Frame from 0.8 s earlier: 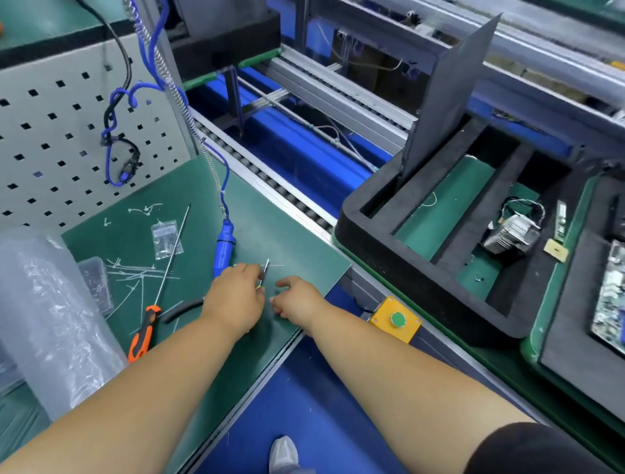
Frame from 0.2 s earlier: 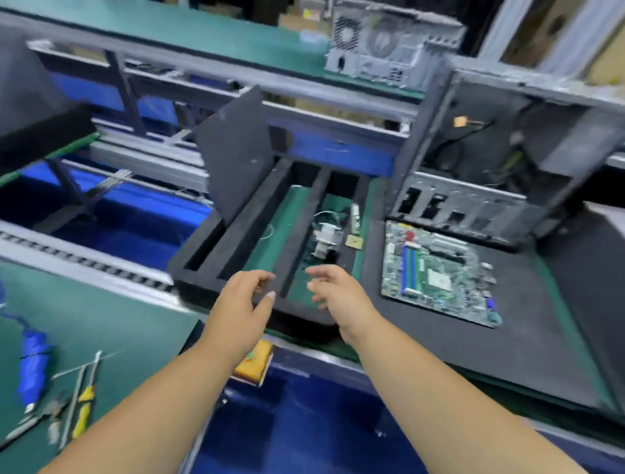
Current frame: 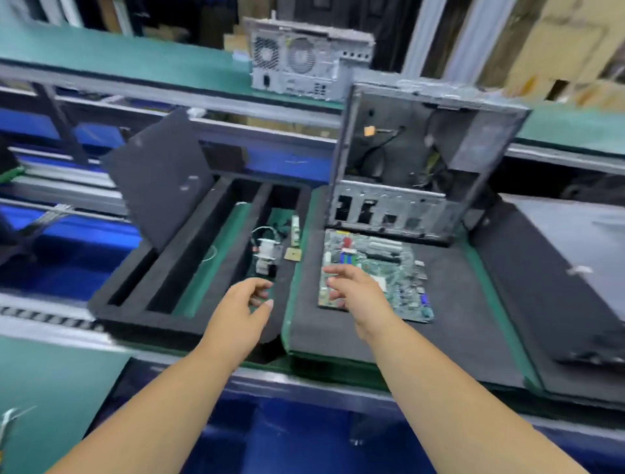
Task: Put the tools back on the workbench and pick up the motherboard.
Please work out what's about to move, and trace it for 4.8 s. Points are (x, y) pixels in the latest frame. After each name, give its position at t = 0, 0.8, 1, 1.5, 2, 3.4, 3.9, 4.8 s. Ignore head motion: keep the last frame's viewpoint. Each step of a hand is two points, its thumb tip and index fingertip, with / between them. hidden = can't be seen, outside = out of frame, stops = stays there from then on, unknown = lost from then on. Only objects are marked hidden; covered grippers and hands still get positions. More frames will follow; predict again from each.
green motherboard: (376, 277) (376, 277) (362, 282) (365, 290) (363, 289) (369, 272) (314, 233) (176, 223)
left hand: (268, 301)/(273, 288) (337, 269)/(336, 258) (333, 264)/(325, 254) (331, 259)/(324, 253) (333, 258)/(327, 255) (368, 230)/(338, 225) (321, 185)/(306, 187) (169, 181)/(159, 177)
right hand: (331, 281)/(323, 273) (397, 262)/(391, 258) (381, 252)/(381, 253) (379, 247)/(377, 259) (379, 271)/(383, 271) (413, 239)/(417, 244) (365, 205)/(368, 210) (247, 188)/(251, 193)

